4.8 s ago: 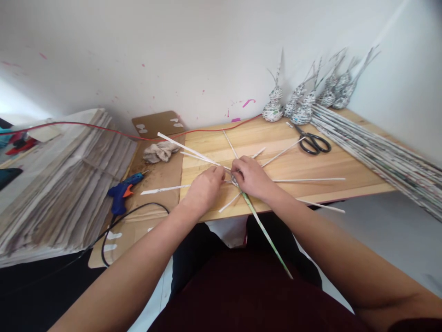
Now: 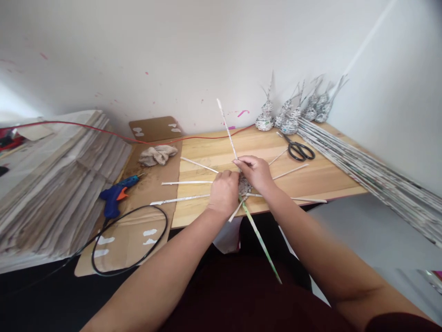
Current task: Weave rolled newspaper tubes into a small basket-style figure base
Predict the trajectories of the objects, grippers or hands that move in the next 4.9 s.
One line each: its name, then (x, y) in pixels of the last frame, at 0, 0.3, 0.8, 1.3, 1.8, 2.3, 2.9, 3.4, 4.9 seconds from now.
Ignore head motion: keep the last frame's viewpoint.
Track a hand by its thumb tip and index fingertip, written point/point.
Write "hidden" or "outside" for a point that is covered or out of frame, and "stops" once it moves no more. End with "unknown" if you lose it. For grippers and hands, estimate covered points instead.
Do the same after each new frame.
left hand: (235, 181)/(237, 180) (240, 183)/(242, 181) (240, 185)/(239, 184) (241, 186)/(240, 186) (241, 188)/(241, 185) (241, 188)/(240, 187) (242, 187)/(242, 186) (245, 190)/(250, 181) (248, 192)/(250, 189)
right hand: (235, 161)/(235, 168) (239, 161)/(239, 170) (243, 173)/(243, 174) (248, 174)/(245, 178) (239, 171)/(240, 176) (238, 170)/(239, 173) (243, 170)/(245, 175) (260, 183)/(258, 188) (238, 218)/(237, 219)

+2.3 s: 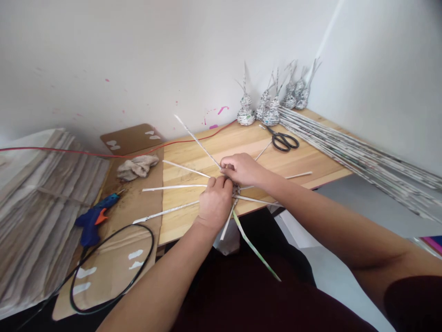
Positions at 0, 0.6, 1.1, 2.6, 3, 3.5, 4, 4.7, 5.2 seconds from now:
left hand: (228, 189)/(228, 188) (228, 189)/(230, 186) (232, 190)/(236, 180) (235, 192)/(238, 189) (237, 192)/(238, 188) (236, 194)/(238, 190) (236, 201)/(240, 188) stops
right hand: (223, 171)/(224, 174) (228, 171)/(230, 175) (246, 181)/(245, 186) (228, 223)/(227, 223) (225, 229)/(223, 227) (215, 229)/(213, 225) (215, 238)/(208, 234) (258, 195)/(253, 191) (253, 201)/(252, 202)

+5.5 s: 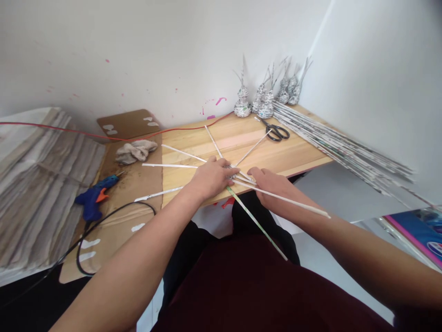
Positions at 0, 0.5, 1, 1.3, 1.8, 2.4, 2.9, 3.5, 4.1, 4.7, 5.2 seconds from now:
woven newspaper base with spokes: (232, 176) (232, 177) (233, 176) (232, 176) (231, 175) (230, 176) (225, 178) (222, 177) (221, 176) stops
left hand: (232, 181)/(239, 172) (232, 181)/(239, 172) (232, 181)/(238, 174) (231, 182)/(238, 174) (233, 182)/(235, 179) (231, 180)/(234, 180) (224, 181)/(235, 169) (217, 178)/(232, 171) (226, 206)/(233, 203) (212, 204)/(220, 203) (210, 205)/(217, 205)
right hand: (261, 184)/(251, 180) (255, 173)/(252, 176) (248, 187)/(244, 185) (249, 182)/(244, 184) (242, 180)/(236, 181) (238, 182)/(232, 181) (231, 184)/(229, 185) (226, 182)/(226, 180) (224, 180)/(225, 181) stops

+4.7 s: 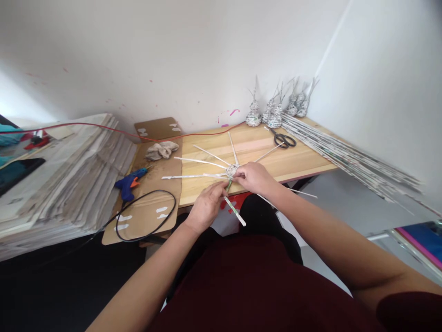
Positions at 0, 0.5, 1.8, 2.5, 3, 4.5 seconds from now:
woven newspaper base with spokes: (232, 172) (231, 171) (235, 171) (241, 173) (244, 177) (242, 181)
left hand: (223, 196)/(229, 195) (222, 195)/(227, 196) (230, 185)/(236, 182) (231, 180)/(223, 167) (238, 174)/(235, 165) (240, 180)/(235, 171)
right hand: (233, 179)/(234, 180) (232, 177)/(235, 178) (232, 185)/(233, 184) (246, 170)/(244, 172) (247, 174)/(247, 178) (245, 171)/(246, 176)

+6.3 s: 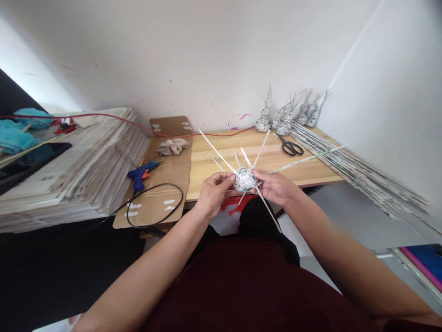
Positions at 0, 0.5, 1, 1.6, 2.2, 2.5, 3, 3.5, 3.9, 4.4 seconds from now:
left hand: (240, 176)/(235, 177) (237, 177)/(231, 179) (239, 178)/(232, 181) (238, 179)/(232, 183) (241, 180)/(235, 183) (239, 179)/(233, 180) (238, 179)/(237, 181) (236, 177)/(226, 170) (242, 176)/(238, 171) (245, 171)/(243, 174)

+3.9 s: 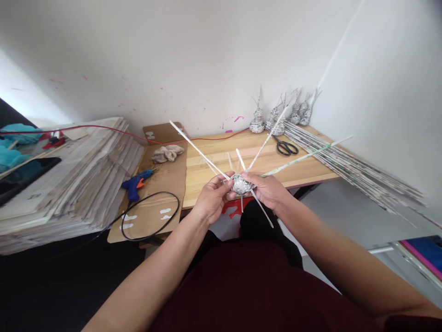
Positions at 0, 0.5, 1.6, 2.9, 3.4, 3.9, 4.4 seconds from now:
woven newspaper base with spokes: (241, 184) (246, 184) (249, 184) (242, 183) (231, 170) (236, 172) (238, 172)
left hand: (237, 181)/(233, 175) (240, 175)/(238, 179) (245, 173)/(245, 172) (241, 173)/(237, 176) (223, 159)/(224, 161) (226, 160)/(229, 161) (228, 162)/(231, 162)
right hand: (242, 174)/(240, 178) (247, 173)/(245, 176) (247, 176)/(247, 178) (254, 179)/(254, 174) (259, 187)/(258, 191) (250, 179)/(249, 176) (254, 176)/(253, 178)

